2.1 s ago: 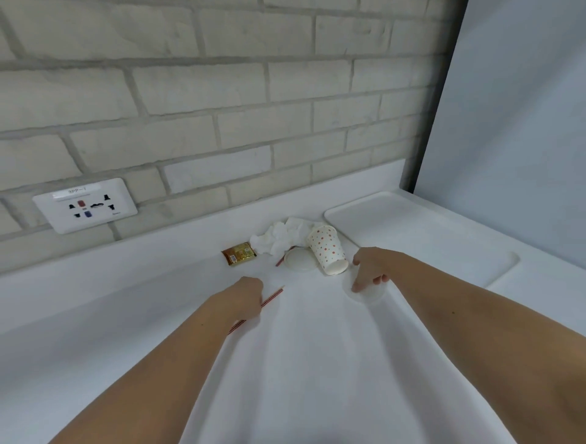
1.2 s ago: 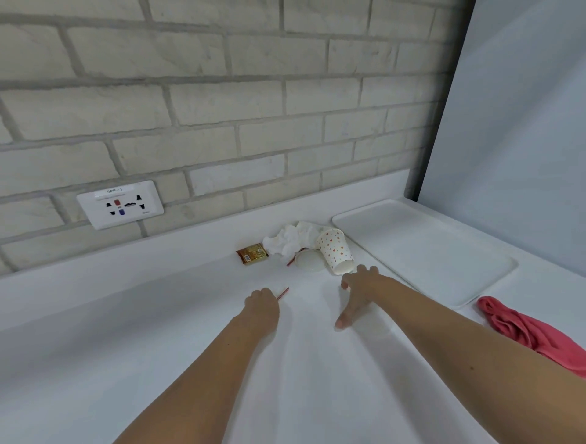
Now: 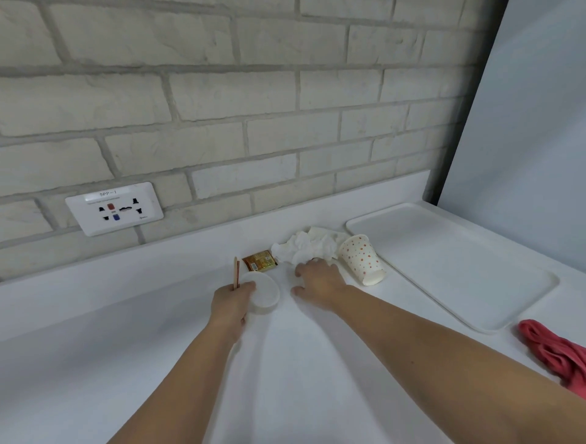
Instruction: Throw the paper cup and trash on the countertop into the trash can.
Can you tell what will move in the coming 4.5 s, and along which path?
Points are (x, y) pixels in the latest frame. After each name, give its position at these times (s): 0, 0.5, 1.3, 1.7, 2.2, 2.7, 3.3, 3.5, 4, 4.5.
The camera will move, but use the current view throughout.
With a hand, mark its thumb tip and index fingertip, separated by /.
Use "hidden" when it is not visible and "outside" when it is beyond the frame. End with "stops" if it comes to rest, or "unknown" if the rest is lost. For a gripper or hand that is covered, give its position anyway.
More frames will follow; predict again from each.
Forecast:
polka-dot paper cup: (362, 259) (362, 259) (362, 259) (380, 273) (401, 290) outside outside outside outside outside
translucent plastic lid: (260, 290) (263, 293) (266, 290) (273, 279) (315, 280) (482, 349) outside outside outside outside
translucent plastic lid: (314, 278) (308, 282) (274, 286) (274, 276) (318, 279) (491, 352) outside outside outside outside
thin orange-red stirrer: (236, 275) (241, 276) (246, 273) (249, 261) (291, 256) (479, 320) outside outside outside outside
left hand: (253, 285)/(252, 292) (254, 286)/(255, 296) (256, 271)/(259, 296) (259, 266)/(262, 276) (302, 261)/(302, 271) (463, 316)/(460, 330) outside outside outside outside
right hand: (293, 285)/(299, 267) (302, 300)/(305, 268) (289, 298)/(270, 294) (354, 260)/(353, 229) (373, 290)/(378, 259) (546, 385)/(552, 365) outside outside outside outside

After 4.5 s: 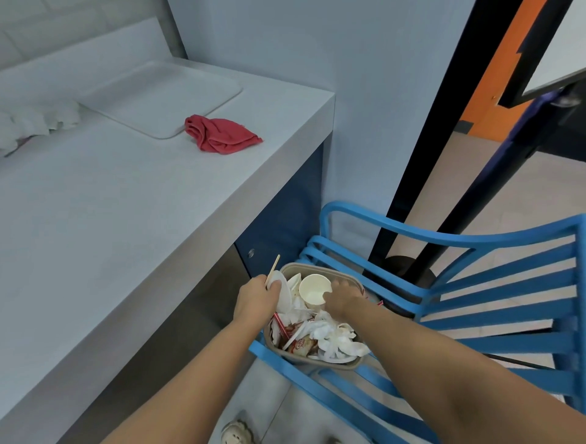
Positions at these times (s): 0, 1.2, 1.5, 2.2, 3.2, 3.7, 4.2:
thin orange-red stirrer: (272, 271) (291, 323) (296, 336) hidden hidden hidden hidden
crumpled white tissue: (16, 127) (16, 127) (16, 127) (16, 127) (16, 127) (24, 129) outside
off-white paper napkin: (53, 115) (53, 115) (53, 115) (53, 115) (53, 115) (60, 120) (60, 133)
left hand: (275, 278)/(272, 285) (293, 313)/(302, 298) (283, 276)/(292, 263) (165, 161)/(155, 140) (4, 153)/outside (16, 130)/outside outside
right hand: (328, 305)/(329, 294) (327, 308)/(310, 289) (320, 280)/(302, 266) (194, 178)/(190, 169) (61, 154)/(63, 152) (56, 120)/(59, 97) (68, 125)/(78, 120)

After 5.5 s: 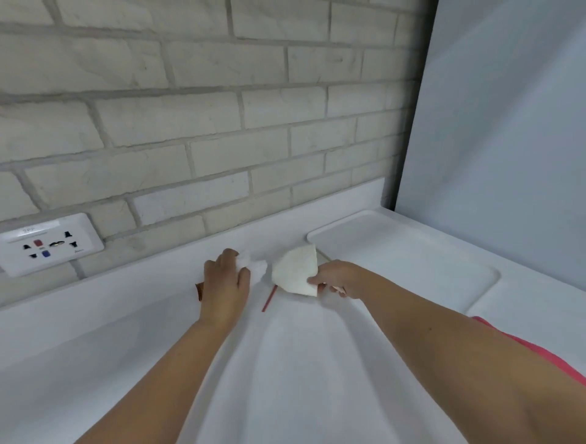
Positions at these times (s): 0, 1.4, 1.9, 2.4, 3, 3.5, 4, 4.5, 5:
crumpled white tissue: (250, 266) outside outside outside outside stops
off-white paper napkin: (297, 270) outside outside outside outside stops
gold-brown sachet: (200, 291) (200, 291) (200, 291) (200, 291) (200, 291) (200, 291) (200, 291) (200, 291) (228, 288)
red stirrer straw: (270, 298) (270, 298) (270, 298) (270, 298) (270, 298) (270, 298) (270, 298) (270, 298) (285, 288)
left hand: (239, 265)/(237, 255) outside outside outside outside outside (243, 384)/(258, 368) (220, 336)/(238, 315) (225, 294)/(233, 267)
right hand: (309, 283)/(312, 286) outside outside outside outside outside (341, 441)/(337, 400) (316, 335)/(289, 295) (285, 301)/(279, 304)

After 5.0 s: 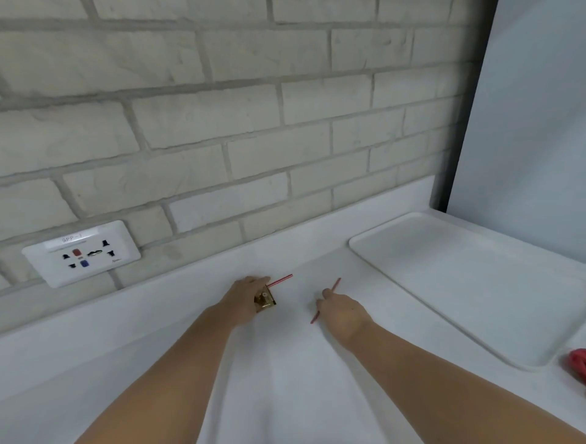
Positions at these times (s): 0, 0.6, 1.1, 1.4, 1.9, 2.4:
gold-brown sachet: (264, 298) (280, 346) (347, 422) outside outside outside
red stirrer straw: (326, 299) (350, 332) (366, 390) outside hidden hidden
red stirrer straw: (278, 281) (298, 338) (347, 376) outside outside outside
left hand: (261, 305)/(267, 275) (290, 344)/(280, 339) (330, 406)/(328, 404) outside outside outside
right hand: (328, 314)/(320, 318) (346, 338)/(335, 312) (401, 433)/(383, 399) outside unknown

